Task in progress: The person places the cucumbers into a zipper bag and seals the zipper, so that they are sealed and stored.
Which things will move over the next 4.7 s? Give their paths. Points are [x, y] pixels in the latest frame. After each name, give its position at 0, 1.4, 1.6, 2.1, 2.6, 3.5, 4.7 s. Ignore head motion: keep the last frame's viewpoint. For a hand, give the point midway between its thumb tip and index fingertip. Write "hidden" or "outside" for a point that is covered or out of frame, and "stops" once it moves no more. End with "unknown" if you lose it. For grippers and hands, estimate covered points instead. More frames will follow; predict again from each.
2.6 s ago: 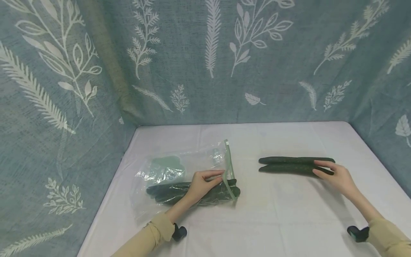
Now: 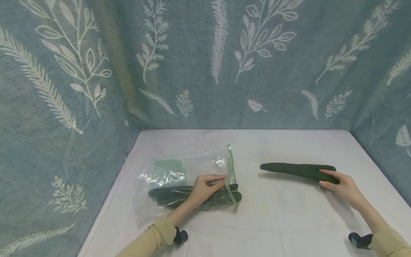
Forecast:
long dark green cucumber: [300, 171] [270, 176] [267, 176] [253, 178] [241, 177] [217, 178] [197, 176]
right hand: [308, 174] [279, 177] [275, 176] [264, 176] [253, 176] [230, 175] [212, 174]

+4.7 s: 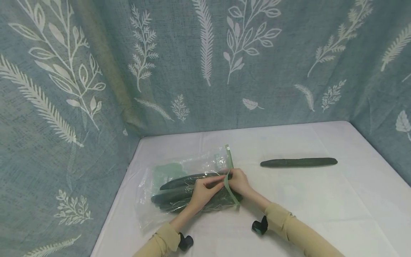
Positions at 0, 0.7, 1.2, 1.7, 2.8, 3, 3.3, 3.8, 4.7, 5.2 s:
right hand: [212, 176] [210, 177] [212, 177] [215, 174] [236, 171] [242, 172] [252, 169] [267, 164] [292, 156] [301, 154]

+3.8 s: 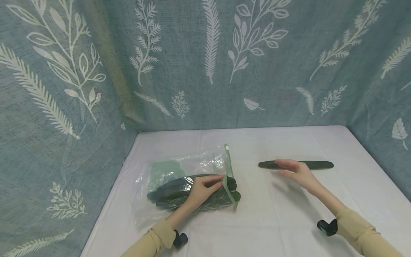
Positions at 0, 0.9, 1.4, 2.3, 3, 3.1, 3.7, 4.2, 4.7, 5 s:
long dark green cucumber: [297, 163] [297, 163] [297, 163] [292, 165] [291, 164] [291, 164] [290, 164] [291, 162] [290, 159] [285, 159]
right hand: [266, 165] [292, 158] [300, 157] [294, 162] [294, 162] [294, 162] [294, 162] [295, 160] [295, 158] [292, 158]

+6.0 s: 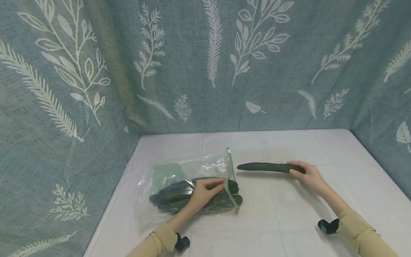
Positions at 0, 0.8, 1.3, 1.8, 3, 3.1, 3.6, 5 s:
long dark green cucumber: [272, 167] [262, 169] [254, 172] [245, 171] [223, 172] [220, 173] [214, 173] [201, 174]
right hand: [277, 164] [267, 166] [261, 168] [252, 168] [230, 169] [228, 169] [222, 170] [208, 168]

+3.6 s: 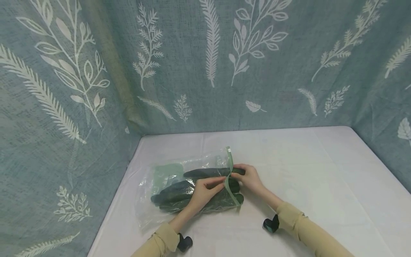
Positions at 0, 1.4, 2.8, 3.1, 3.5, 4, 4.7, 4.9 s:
long dark green cucumber: [215, 172] [201, 173] [193, 175] stops
left hand: [218, 180] [216, 180] [216, 179] [217, 180] [220, 180] [225, 181] [237, 211] [233, 208]
right hand: [223, 169] [208, 167] [202, 169] [204, 169] [215, 167] [227, 164] [224, 154] [222, 154]

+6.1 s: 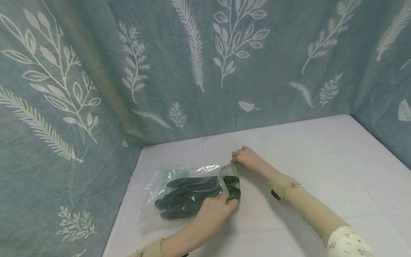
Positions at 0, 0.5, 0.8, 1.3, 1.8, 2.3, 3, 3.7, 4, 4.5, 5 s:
clear zipper bag with green print: [191, 193] [219, 178] [216, 156] [224, 149] [228, 159] [229, 158] [228, 151] [228, 152] [229, 155] [235, 157] [235, 156]
left hand: [220, 203] [187, 170] [158, 137] [169, 115] [260, 126] [251, 125] [202, 121] [166, 113] [167, 114] [185, 144] [201, 163]
right hand: [225, 161] [243, 149] [254, 128] [262, 126] [257, 128] [249, 128] [263, 124] [265, 128] [259, 147] [245, 160] [250, 156]

